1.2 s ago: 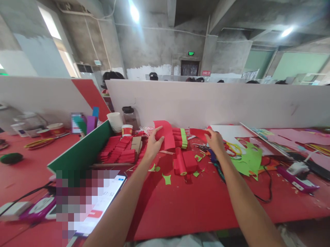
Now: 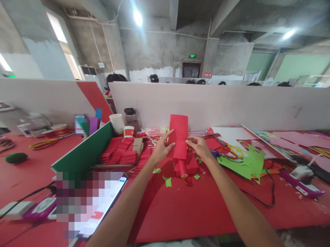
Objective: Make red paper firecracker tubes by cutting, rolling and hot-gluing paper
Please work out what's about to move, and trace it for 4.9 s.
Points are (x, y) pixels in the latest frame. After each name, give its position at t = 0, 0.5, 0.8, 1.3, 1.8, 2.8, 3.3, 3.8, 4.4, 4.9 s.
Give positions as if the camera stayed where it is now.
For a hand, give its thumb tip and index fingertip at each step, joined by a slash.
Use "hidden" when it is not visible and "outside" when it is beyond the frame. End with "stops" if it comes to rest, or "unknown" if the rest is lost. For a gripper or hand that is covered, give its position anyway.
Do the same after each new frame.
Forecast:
long red paper sheet: (179, 136) (179, 138) (181, 139) (182, 145) (183, 146) (180, 137) (180, 131) (175, 134) (179, 137) (184, 141)
left hand: (176, 143)/(174, 130) (169, 137)/(171, 132) (170, 140)/(170, 134) (171, 141)/(171, 136) (171, 140)/(174, 140) (175, 141)/(175, 138) (184, 136)/(182, 135) (175, 140)/(173, 139) (181, 135)/(184, 134) (184, 132)/(184, 136)
right hand: (186, 141)/(185, 140) (188, 138)/(189, 138) (194, 136)/(194, 131) (195, 141)/(192, 136) (198, 141)/(194, 141) (189, 138)/(185, 129) (187, 133)/(183, 133) (181, 135)/(177, 133) (186, 137)/(189, 140) (187, 137)/(190, 141)

